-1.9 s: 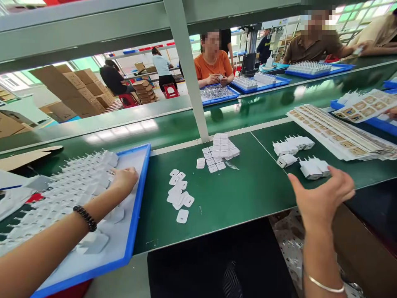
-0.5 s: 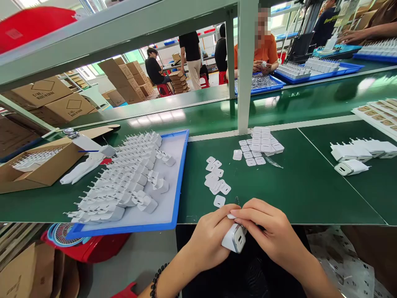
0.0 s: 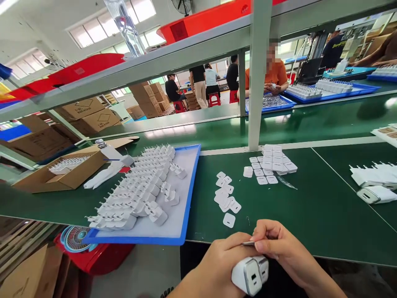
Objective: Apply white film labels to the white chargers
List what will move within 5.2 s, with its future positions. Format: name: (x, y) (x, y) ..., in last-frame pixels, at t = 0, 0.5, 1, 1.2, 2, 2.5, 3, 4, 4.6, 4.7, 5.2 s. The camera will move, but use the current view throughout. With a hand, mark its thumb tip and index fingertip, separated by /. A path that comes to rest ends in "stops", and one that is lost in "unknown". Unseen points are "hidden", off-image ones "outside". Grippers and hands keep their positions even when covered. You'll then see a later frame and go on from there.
pair of white chargers: (251, 274) (248, 266) (250, 263) (248, 260) (248, 254) (247, 254) (244, 259) (248, 268) (250, 271) stops
strip of white film labels: (249, 243) (250, 240) (252, 233) (258, 231) (254, 228) (255, 227) (244, 226) (245, 231) (248, 233) stops
white square film label: hidden hidden hidden hidden hidden hidden (273, 241) (261, 251) (263, 253) stops
left hand: (252, 276)/(273, 260) (252, 270)/(267, 256) (266, 269)/(270, 242) (273, 273)/(268, 241) (268, 273)/(263, 238) (262, 264)/(260, 236) (250, 249)/(253, 229) (248, 253)/(253, 234) (252, 255)/(257, 236) stops
right hand: (253, 243)/(261, 249) (249, 239)/(258, 249) (260, 232)/(266, 246) (266, 228)/(273, 243) (265, 227)/(260, 236) (270, 225)/(268, 236) (276, 240)/(272, 225) (267, 248)/(274, 269) (268, 248)/(281, 273) (270, 248)/(281, 273) (271, 250)/(281, 274)

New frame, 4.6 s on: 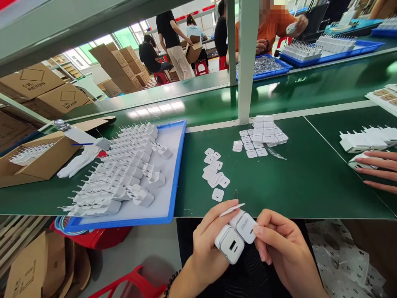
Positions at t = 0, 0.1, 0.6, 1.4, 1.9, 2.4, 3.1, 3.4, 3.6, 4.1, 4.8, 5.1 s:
pair of white chargers: (236, 237) (236, 237) (237, 238) (237, 236) (233, 232) (236, 237) (231, 237) (233, 241) (234, 242) (241, 251) (234, 236) (234, 237)
strip of white film labels: (232, 209) (232, 209) (233, 211) (233, 209) (231, 206) (238, 212) (237, 212) (239, 217) (239, 218) (244, 229) (234, 211) (235, 213)
white square film label: (247, 228) (247, 227) (249, 228) (248, 226) (243, 222) (246, 231) (242, 233) (245, 237) (246, 238) (252, 242) (244, 223) (244, 224)
white square film label: hidden hidden hidden hidden hidden hidden hidden hidden hidden (251, 228) (237, 241) (237, 242)
left hand: (236, 229)/(241, 213) (237, 230)/(241, 213) (237, 231)/(241, 213) (241, 233)/(243, 214) (248, 234)/(241, 210) (259, 252)/(250, 216) (257, 257)/(246, 220) (258, 260)/(250, 223) (259, 265)/(252, 225) (243, 245)/(255, 234) (241, 232)/(245, 215) (242, 233)/(246, 216)
right hand: (252, 223)/(263, 242) (254, 222)/(263, 242) (255, 224)/(264, 244) (251, 223)/(265, 245) (246, 223)/(269, 242) (247, 215)/(265, 239) (241, 229)/(261, 244) (242, 230)/(266, 248) (245, 222)/(264, 250) (249, 214)/(264, 231) (236, 242)/(243, 255) (236, 245)/(251, 258)

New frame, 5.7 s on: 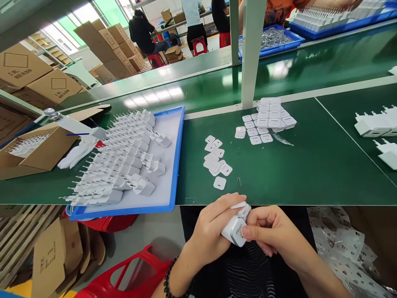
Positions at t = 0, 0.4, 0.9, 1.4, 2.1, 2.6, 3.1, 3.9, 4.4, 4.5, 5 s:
pair of white chargers: (237, 227) (236, 224) (238, 219) (238, 217) (243, 225) (150, 143) (150, 143) (159, 139) stops
pair of white chargers: (388, 154) (388, 154) (388, 154) (388, 154) hidden hidden hidden outside (339, 170) (324, 175) (247, 198)
strip of white film labels: (238, 204) (238, 202) (239, 198) (238, 196) (241, 203) hidden hidden (229, 179) hidden hidden hidden
white square film label: (246, 213) (246, 211) (247, 208) (249, 213) (252, 220) hidden hidden hidden hidden hidden hidden
white square film label: (239, 232) (238, 228) (239, 222) (232, 219) (240, 233) hidden hidden hidden hidden hidden hidden
left hand: (242, 223)/(248, 209) (241, 221)/(248, 206) (241, 215)/(250, 203) (255, 225)/(252, 202) (242, 225)/(254, 209) (168, 150)/(165, 147) (173, 151)/(170, 145) (231, 186)/(238, 182) unknown
right hand: (236, 230)/(252, 243) (236, 227)/(254, 239) (237, 221)/(259, 234) (249, 209)/(253, 192) (241, 231)/(232, 189) (260, 196)/(242, 199) (257, 198)/(243, 203) (388, 148)/outside unknown

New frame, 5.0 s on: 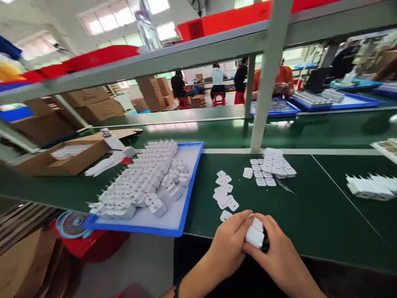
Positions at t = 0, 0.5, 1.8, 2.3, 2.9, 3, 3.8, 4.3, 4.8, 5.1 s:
pair of white chargers: (256, 233) (259, 229) (275, 244) (279, 249) (276, 251) (276, 251) (272, 249) (262, 250) (263, 251) (266, 253)
strip of white film labels: hidden (255, 214) (265, 230) (265, 232) (264, 235) (264, 235) (262, 235) (255, 237) (257, 238) (260, 240)
white square film label: hidden hidden (281, 242) (282, 255) (279, 259) (279, 260) (276, 257) (269, 257) (269, 259) (272, 262)
left hand: (247, 238)/(256, 218) (255, 232)/(263, 217) (277, 260)/(278, 238) (277, 263)/(281, 237) (279, 269)/(280, 241) (280, 271)/(280, 241) (284, 278)/(277, 242) (281, 285)/(269, 244) (282, 289)/(271, 246) (287, 295)/(276, 247)
right hand: (252, 241)/(251, 223) (255, 239)/(254, 213) (288, 235)/(291, 256) (291, 254)/(293, 272) (286, 251)/(297, 280) (285, 252)/(298, 283) (281, 249)/(298, 279) (274, 252)/(292, 283) (270, 254)/(292, 274) (272, 246)/(290, 276)

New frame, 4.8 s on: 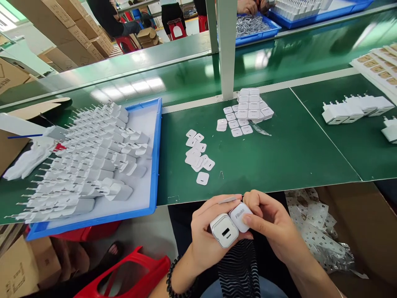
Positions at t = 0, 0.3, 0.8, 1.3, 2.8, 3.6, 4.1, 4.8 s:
white square film label: (242, 217) (245, 219) (243, 221) (243, 222) (237, 206) (239, 209) (239, 209) (240, 206)
left hand: (255, 237)/(243, 205) (259, 242)/(248, 206) (261, 252)/(246, 207) (259, 251)/(246, 210) (234, 217)/(236, 198) (236, 219)/(240, 203) (236, 219)/(242, 204) (234, 214)/(240, 202)
right hand: (242, 214)/(264, 222) (244, 206)/(262, 223) (245, 210)/(259, 225) (242, 212)/(258, 230) (239, 229)/(244, 234) (234, 229)/(245, 244) (234, 227)/(247, 244) (227, 222)/(245, 237)

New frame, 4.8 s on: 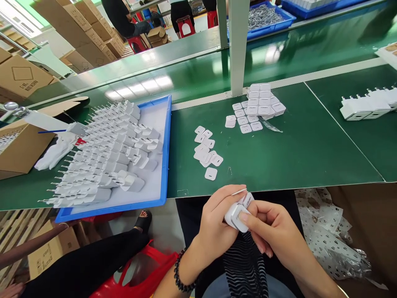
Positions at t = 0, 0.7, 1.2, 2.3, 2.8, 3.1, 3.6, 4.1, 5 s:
pair of white chargers: (239, 212) (238, 207) (239, 208) (195, 191) (171, 151) (160, 131) (146, 107) stops
strip of white film labels: (239, 192) (236, 187) (235, 186) hidden hidden hidden hidden (255, 203) (218, 158)
white square film label: (241, 218) (235, 211) (230, 212) hidden hidden hidden hidden hidden hidden
left hand: (243, 208)/(249, 196) (245, 205)/(247, 190) (254, 211)/(247, 191) (199, 191)/(210, 180) (175, 108)/(173, 100) (188, 97)/(187, 88) (222, 111)/(225, 114) (243, 219)/(250, 214) (232, 178)/(232, 157)
right hand: (236, 215)/(253, 231) (236, 212)/(261, 235) (225, 222)/(238, 179) (258, 186)/(250, 177) (245, 187)/(239, 190) (363, 153)/(359, 150) outside outside outside

